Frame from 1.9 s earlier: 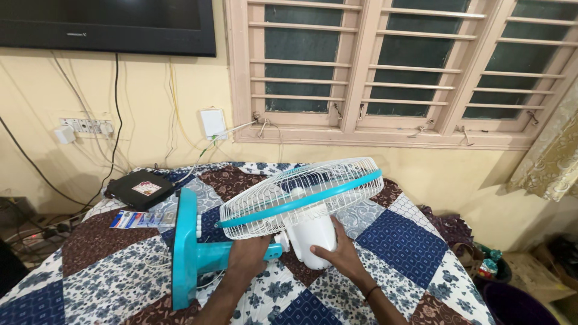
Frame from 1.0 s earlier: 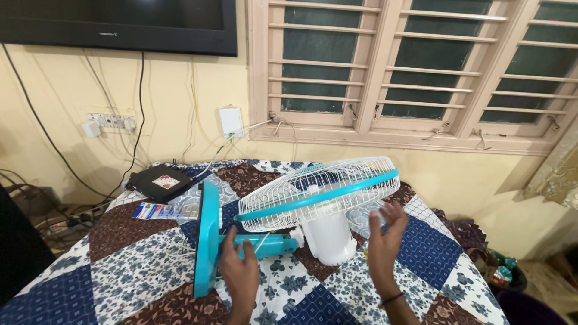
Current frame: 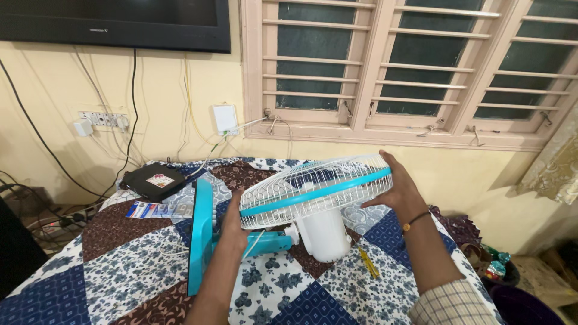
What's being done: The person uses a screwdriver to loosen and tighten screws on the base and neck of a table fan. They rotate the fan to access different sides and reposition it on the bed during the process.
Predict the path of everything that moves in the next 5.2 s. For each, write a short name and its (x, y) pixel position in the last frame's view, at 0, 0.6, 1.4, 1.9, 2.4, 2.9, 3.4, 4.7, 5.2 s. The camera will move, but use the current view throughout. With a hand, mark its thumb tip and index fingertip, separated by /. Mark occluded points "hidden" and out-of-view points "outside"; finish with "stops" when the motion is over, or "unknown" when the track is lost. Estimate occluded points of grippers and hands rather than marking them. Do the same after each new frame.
left hand: (240, 189)/(250, 193) (239, 199)/(248, 199) (238, 203)/(245, 203) (239, 199)/(249, 200) (237, 195)/(250, 199) (229, 194)/(241, 205) (237, 229)/(226, 224) (216, 270)/(186, 251) (225, 272)/(176, 274)
right hand: (384, 152)/(377, 156) (393, 167)/(377, 168) (405, 177)/(385, 175) (400, 169)/(378, 170) (392, 164)/(375, 172) (394, 192)/(380, 194) (367, 224)/(364, 222) (311, 259)/(346, 223) (311, 258)/(346, 224)

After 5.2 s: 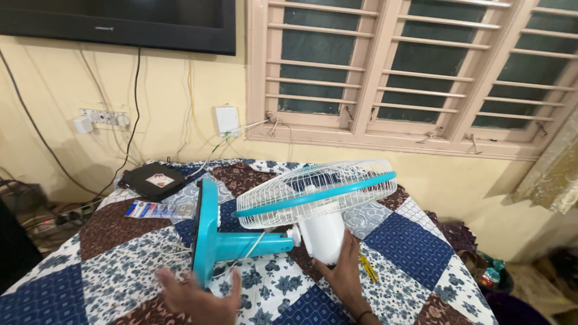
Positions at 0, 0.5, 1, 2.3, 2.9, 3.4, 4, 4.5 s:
teal and white table fan: (302, 216) (301, 216) (303, 212) (305, 199) stops
left hand: (229, 271)/(182, 271) (277, 230)/(227, 198) (271, 225)/(245, 191) (276, 213)/(252, 181) (276, 214)/(245, 179) (282, 228)/(251, 202) (308, 249)/(304, 235) (314, 260)/(311, 253)
right hand: (314, 260)/(350, 226) (316, 262)/(352, 229) (316, 257)/(351, 227) (316, 240)/(350, 212) (319, 240)/(353, 213) (331, 251)/(359, 220) (375, 260)/(374, 248) (369, 271)/(372, 263)

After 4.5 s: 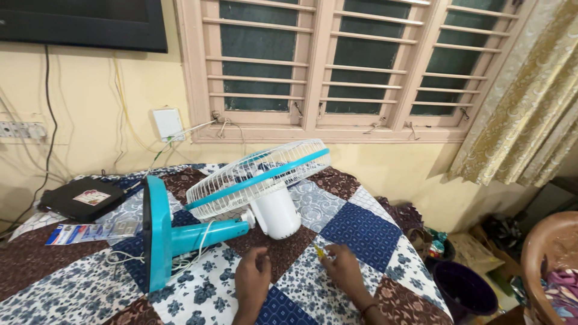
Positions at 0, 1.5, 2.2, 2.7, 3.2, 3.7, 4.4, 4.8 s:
yellow-handled screwdriver: (321, 253) (224, 286) (111, 308) (140, 278) (149, 292) (179, 295) (190, 294) (173, 310)
left hand: (267, 257)/(264, 250) (223, 283)/(225, 278) (110, 302)/(112, 302) (139, 275)/(148, 276) (152, 291)/(156, 292) (182, 295)/(187, 295) (193, 296)/(195, 291) (173, 310)/(173, 306)
right hand: (323, 258)/(327, 250) (227, 303)/(223, 282) (173, 282)/(211, 239) (142, 276)/(178, 230) (155, 288)/(184, 244) (192, 294)/(204, 254) (211, 283)/(218, 248) (208, 277)/(224, 241)

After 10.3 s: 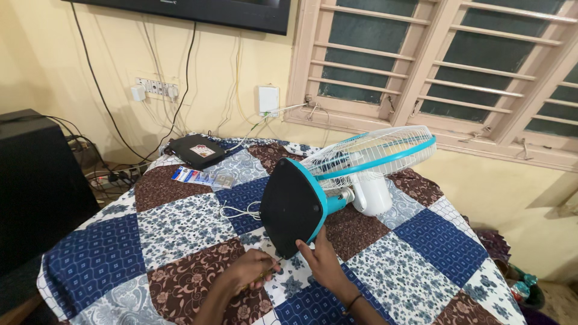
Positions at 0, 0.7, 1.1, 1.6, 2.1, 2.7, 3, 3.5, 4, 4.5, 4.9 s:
yellow-handled screwdriver: (266, 271) (265, 271) (264, 271) (263, 272) (267, 267) (266, 268) (265, 269) (267, 267) (270, 262) (277, 258) (278, 259)

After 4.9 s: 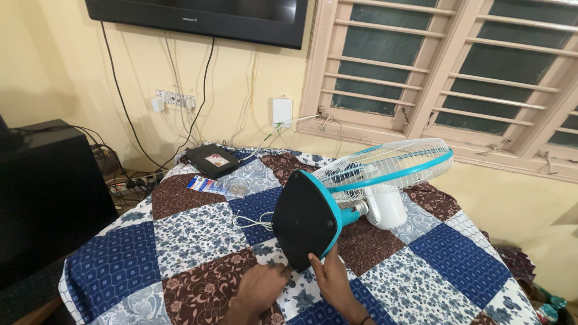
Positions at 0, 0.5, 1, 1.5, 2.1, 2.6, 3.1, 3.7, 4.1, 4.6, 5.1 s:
yellow-handled screwdriver: (290, 271) (281, 274) (272, 278) (277, 276) (276, 276) (275, 276) (279, 274) (286, 273) (288, 272) (281, 274) (281, 278)
left hand: (277, 282)/(282, 275) (283, 275)/(283, 280) (279, 280)/(278, 287) (277, 280)/(280, 279) (274, 273)/(276, 279) (275, 272)/(276, 278) (279, 269)/(279, 277) (286, 274)/(277, 275) (275, 284)/(280, 269) (278, 270)/(273, 283) (285, 273)/(280, 287)

